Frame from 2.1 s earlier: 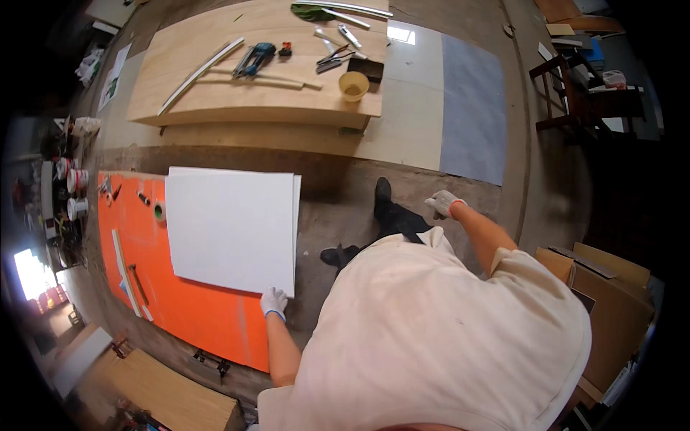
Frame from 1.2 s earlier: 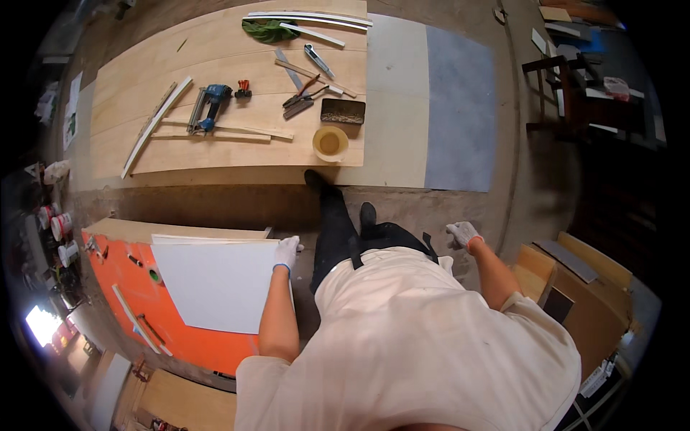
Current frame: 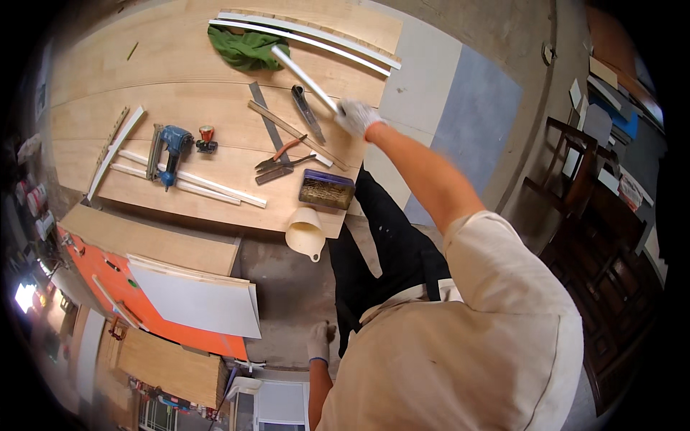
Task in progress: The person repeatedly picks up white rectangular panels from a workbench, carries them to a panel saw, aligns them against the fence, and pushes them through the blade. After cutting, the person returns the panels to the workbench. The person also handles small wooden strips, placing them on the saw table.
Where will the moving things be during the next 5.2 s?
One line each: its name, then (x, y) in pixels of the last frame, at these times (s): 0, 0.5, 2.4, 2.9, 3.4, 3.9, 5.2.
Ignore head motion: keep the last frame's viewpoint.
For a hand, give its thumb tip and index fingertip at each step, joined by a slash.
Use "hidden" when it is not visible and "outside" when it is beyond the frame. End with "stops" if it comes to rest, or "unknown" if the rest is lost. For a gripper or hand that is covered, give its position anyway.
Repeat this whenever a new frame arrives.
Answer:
long white-faced wooden strip: (306, 80) (329, 119) (373, 312) (590, 92) hidden hidden hidden
short white wooden block: (331, 332) (332, 321) (390, 296) (571, 149) (589, 6) hidden hidden
left hand: (328, 325)/(327, 323) (321, 313)/(326, 310) (406, 295)/(409, 269) (581, 127)/(568, 99) unknown
right hand: (339, 115)/(340, 111) (358, 155)/(360, 146) (416, 309)/(412, 292) (581, 152)/(561, 137) (600, 25)/(590, 6) unknown

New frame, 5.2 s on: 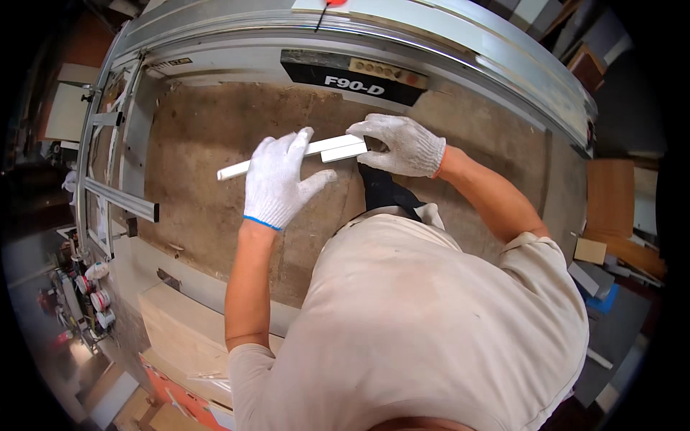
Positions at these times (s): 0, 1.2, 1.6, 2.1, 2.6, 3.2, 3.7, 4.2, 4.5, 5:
long white-faced wooden strip: (305, 150) (259, 1) outside outside outside outside outside outside stops
short white wooden block: (343, 153) outside outside outside outside outside outside outside hidden hidden
wide long white board: (415, 15) (415, 15) (415, 15) (415, 15) outside (358, 4) stops
narrow long white board: hidden outside outside outside (327, 8) (353, 11) stops
left hand: (326, 171)/(309, 131) outside/(263, 8) outside outside outside outside outside outside stops
right hand: (366, 157)/(354, 134) (279, 0)/outside outside outside outside outside outside outside outside outside

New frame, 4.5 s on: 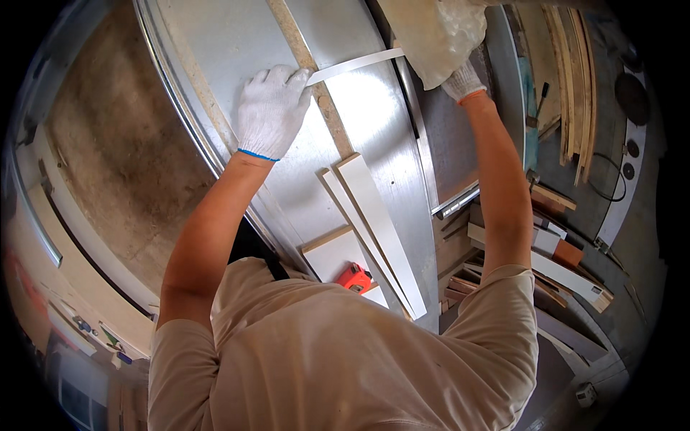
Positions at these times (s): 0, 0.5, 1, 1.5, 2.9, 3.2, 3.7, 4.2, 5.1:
long white-faced wooden strip: (354, 64) (348, 56) (341, 55) (400, 191) (407, 169) (409, 170) (406, 170) (420, 203) (367, 241)
short white wooden block: hidden hidden hidden (430, 196) (413, 189) (414, 190) (414, 192) (417, 219) (395, 228)
small white cut wood piece: hidden hidden hidden (433, 189) (413, 179) (413, 180) (414, 182) (415, 205) hidden
left hand: (305, 88)/(307, 72) (300, 79)/(300, 64) (292, 81)/(289, 62) (364, 174)/(376, 163) (375, 153)/(384, 143) (378, 155)/(385, 145) (378, 156)/(387, 146) (401, 222)/(424, 188) (400, 209)/(395, 225)
right hand: (432, 60)/(424, 45) (427, 51)/(419, 35) (424, 45)/(417, 28) (433, 205)/(440, 192) (417, 197)/(442, 177) (417, 199)/(444, 179) (417, 200)/(439, 178) (421, 229)/(438, 197) (413, 240)/(421, 225)

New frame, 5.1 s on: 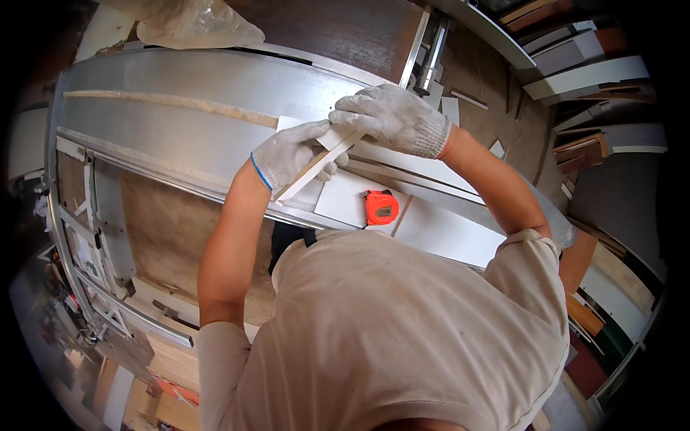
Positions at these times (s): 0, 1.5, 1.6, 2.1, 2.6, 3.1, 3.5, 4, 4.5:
long white-faced wooden strip: (317, 165) (249, 66) (249, 65) (242, 63) (222, 84) (318, 113) (330, 113) (313, 107) (318, 113)
short white wooden block: (332, 137) hidden hidden hidden hidden (381, 110) (379, 111) (355, 113) (341, 116)
left hand: (320, 121)/(345, 134) (231, 98)/(227, 97) (231, 97)/(226, 97) (222, 96)/(218, 97) (214, 108)/(206, 104) (292, 134)/(285, 124) (298, 130)/(291, 119) (286, 129)/(279, 119) (289, 136)/(280, 123)
right hand: (362, 132)/(336, 116) (276, 16)/(264, 16) (277, 15)/(263, 13) (282, 11)/(264, 7) (276, 7)/outside (391, 127)/(389, 104) (395, 116)/(395, 107) (372, 119)/(370, 99) (362, 111)/(356, 96)

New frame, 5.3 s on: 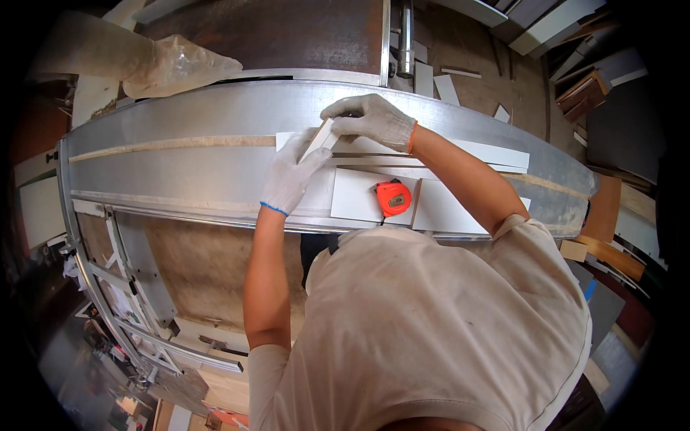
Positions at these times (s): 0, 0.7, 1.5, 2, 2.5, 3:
long white-faced wooden strip: (316, 142) (310, 137) (307, 150) (321, 142) (311, 161) (319, 146)
short white wooden block: (328, 140) (322, 133) (320, 139) (327, 132) (312, 142) (326, 137)
left hand: (322, 150)/(309, 132) (316, 146)/(316, 135) (313, 151)/(324, 145) (318, 145)/(316, 137) (291, 147)/(313, 144) (315, 147)/(322, 146)
right hand: (336, 127)/(327, 118) (326, 129)/(318, 118) (331, 137)/(312, 109) (329, 115)/(328, 112) (341, 136)/(314, 122) (342, 137)/(322, 129)

